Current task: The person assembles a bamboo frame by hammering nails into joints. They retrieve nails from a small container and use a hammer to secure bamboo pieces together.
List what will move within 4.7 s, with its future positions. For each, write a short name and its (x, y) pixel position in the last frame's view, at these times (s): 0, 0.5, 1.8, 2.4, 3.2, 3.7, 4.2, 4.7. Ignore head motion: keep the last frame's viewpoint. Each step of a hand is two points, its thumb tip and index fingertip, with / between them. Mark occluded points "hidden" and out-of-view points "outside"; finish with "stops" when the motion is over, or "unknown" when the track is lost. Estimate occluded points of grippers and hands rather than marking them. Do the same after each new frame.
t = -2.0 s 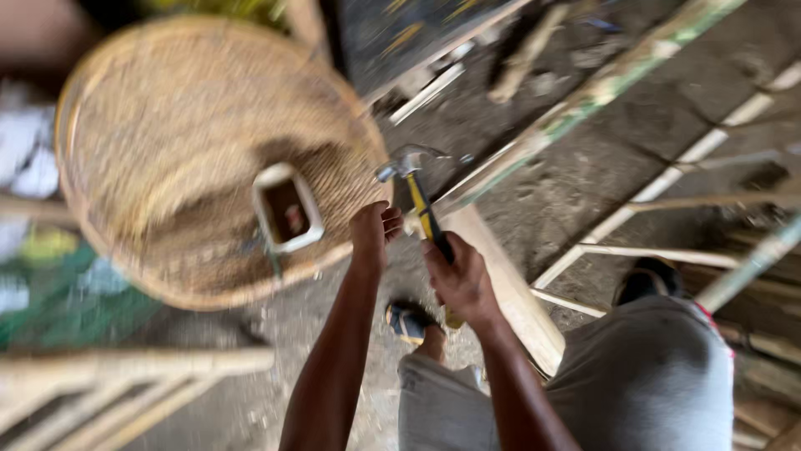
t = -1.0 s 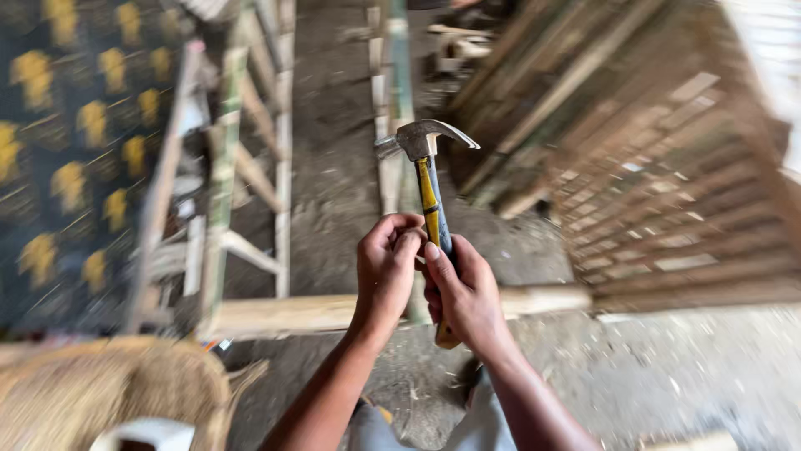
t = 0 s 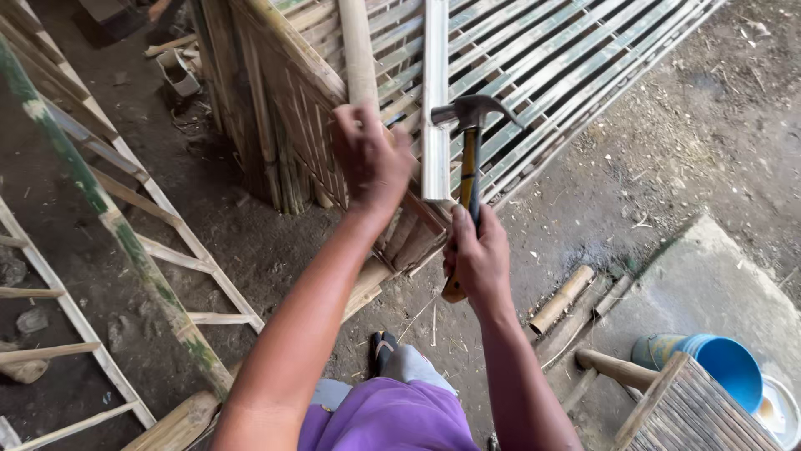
claw hammer with yellow and black handle: (469, 175) (512, 168) (505, 162) (487, 145) (360, 138) (31, 349) outside outside
pale split bamboo slat: (358, 56) (361, 64) (365, 68) (391, 72) (295, 132) outside outside outside
pale split bamboo slat: (436, 100) (430, 92) (456, 94) (449, 84) (421, 106) hidden hidden hidden
left hand: (399, 127)/(375, 115) (429, 140)/(444, 142) (391, 140)/(351, 122) (419, 146)/(421, 149) (296, 197)/(329, 195) (67, 390)/(109, 364) outside outside
right hand: (457, 210)/(455, 222) (498, 198)/(495, 210) (485, 176)/(483, 186) (465, 164)/(466, 169) (334, 176)/(344, 168) (46, 398)/(60, 375) outside outside

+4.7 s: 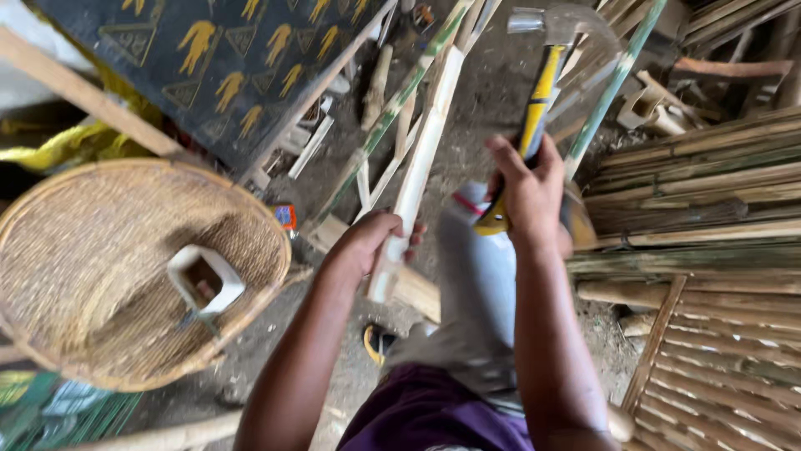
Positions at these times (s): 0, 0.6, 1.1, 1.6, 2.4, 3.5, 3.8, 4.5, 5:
claw hammer with yellow and black handle: (536, 110) (455, 53) (427, 88) (393, 176) (391, 181) (361, 221) (359, 223) (364, 220) (350, 209)
pale split bamboo slat: (419, 169) (404, 107) (392, 146) (381, 202) (373, 204) (355, 227) (354, 232) (358, 229) hidden
left hand: (401, 231)/(418, 219) (391, 161)/(369, 133) (381, 173)/(377, 163) (369, 207)/(362, 203) (365, 214)/(366, 216) (326, 197)/(330, 211) (323, 197)/(327, 206) (355, 213)/(325, 206) (352, 197)/(313, 189)
right hand: (495, 140)/(505, 145) (433, 47)/(430, 42) (402, 117)/(418, 104) (375, 194)/(379, 185) (377, 188)/(382, 195) (342, 210)/(341, 220) (343, 213)/(343, 221) (351, 210)/(349, 217) (335, 185)/(326, 192)

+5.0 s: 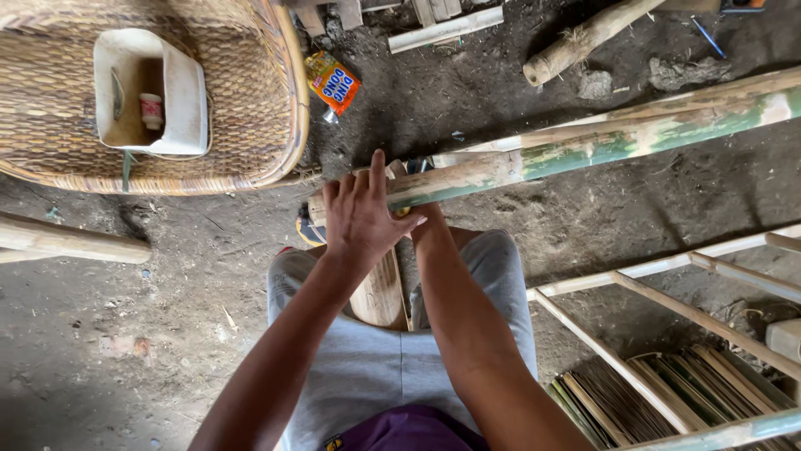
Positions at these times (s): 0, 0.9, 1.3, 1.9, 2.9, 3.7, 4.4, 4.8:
claw hammer with yellow and black handle: (407, 204) (420, 214) (447, 222) (433, 233) (491, 245) (447, 149) (528, 225) (452, 232)
left hand: (422, 222)/(378, 155) (406, 207)/(399, 166) (403, 204)/(388, 163) (399, 203)/(355, 148) (394, 209)/(337, 154) (401, 175)/(328, 153) (400, 188)/(352, 161) (393, 206)/(385, 183)
right hand: (418, 154)/(398, 152) (420, 192)/(410, 195) (441, 231)/(445, 226) (426, 246)/(431, 251) (499, 271)/(495, 276) (462, 155)/(442, 132) (552, 240)/(525, 222) (417, 220)/(398, 198)

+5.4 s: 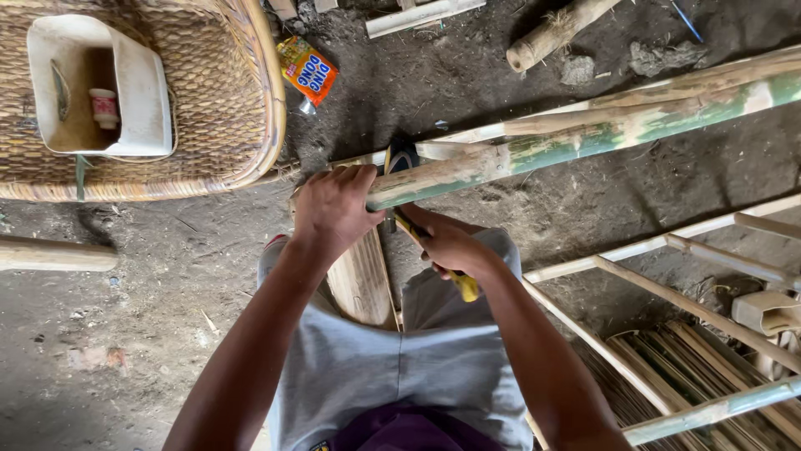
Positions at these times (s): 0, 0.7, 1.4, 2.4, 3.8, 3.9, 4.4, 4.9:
claw hammer with yellow and black handle: (423, 238) (432, 240) (460, 148) (447, 169) (224, 137) (175, 124) (123, 122) (213, 113)
left hand: (384, 206)/(364, 179) (387, 209)/(366, 183) (387, 206)/(323, 159) (374, 199)/(275, 170) (116, 132)/(112, 126) (95, 99)/(103, 97) (161, 93)/(159, 94) (88, 76)/(97, 76)
right hand: (419, 239)/(407, 211) (436, 256)/(427, 239) (475, 158)/(457, 124) (472, 186)/(454, 154) (226, 151)/(223, 110) (174, 141)/(177, 102) (117, 136)/(121, 92) (218, 138)/(219, 89)

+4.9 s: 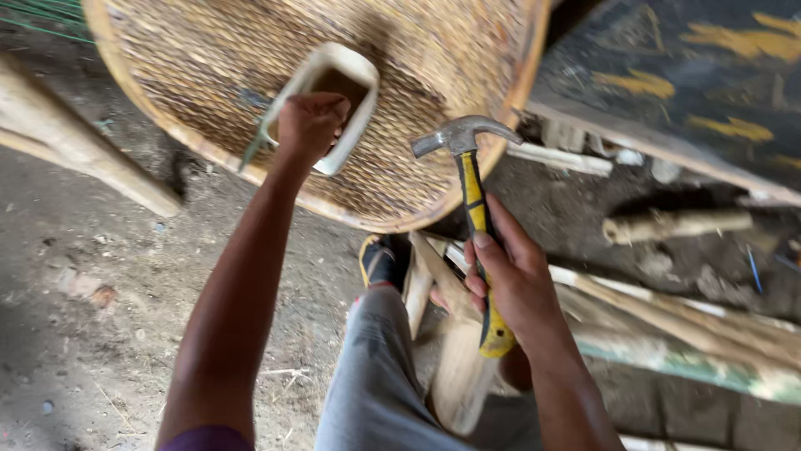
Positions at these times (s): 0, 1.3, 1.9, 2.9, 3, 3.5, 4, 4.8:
claw hammer with yellow and black handle: (477, 215) (558, 422) outside outside outside (644, 420) outside (545, 328)
left hand: (344, 106)/(348, 107) (548, 289)/(539, 285) (548, 315)/(544, 303) (518, 346)/(523, 305) (522, 345)/(528, 298) (526, 342)/(532, 298) (522, 343)/(508, 305) (468, 305)/(482, 264)
right hand: (478, 241)/(485, 196) (559, 435)/(564, 394) outside outside outside outside outside (547, 375)/(548, 379)

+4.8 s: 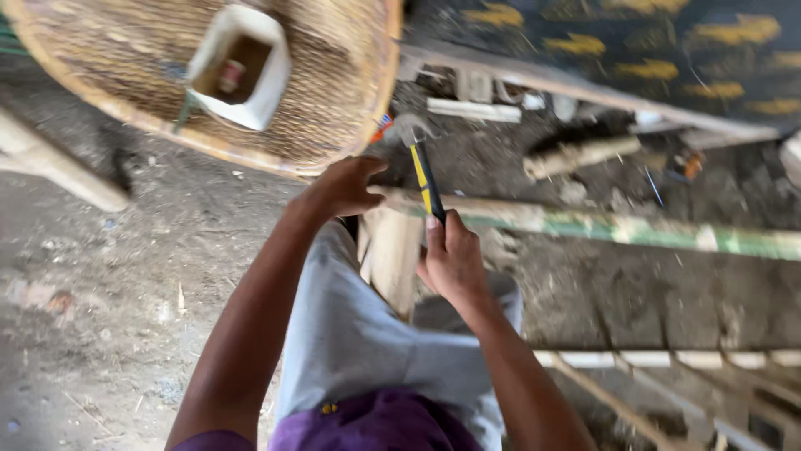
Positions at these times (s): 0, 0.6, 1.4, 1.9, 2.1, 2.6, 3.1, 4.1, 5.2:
claw hammer with yellow and black handle: (428, 188) (282, 85) (462, 205) (485, 252) (485, 251) (515, 256) (490, 272) (523, 291) (292, 80)
left hand: (379, 198)/(384, 162) (263, 86)/(255, 81) (393, 142)/(391, 141) (443, 197)/(439, 196) (440, 201)/(446, 196) (437, 203)/(442, 206) (435, 226)/(439, 184) (426, 222)/(433, 180) (252, 92)/(254, 91)
right hand: (434, 222)/(439, 230) (287, 106)/(295, 129) (465, 238)/(468, 248) (486, 283)/(489, 292) (487, 281)/(489, 290) (506, 300)/(500, 301) (491, 302)/(500, 300) (505, 300)/(504, 292) (294, 100)/(302, 124)

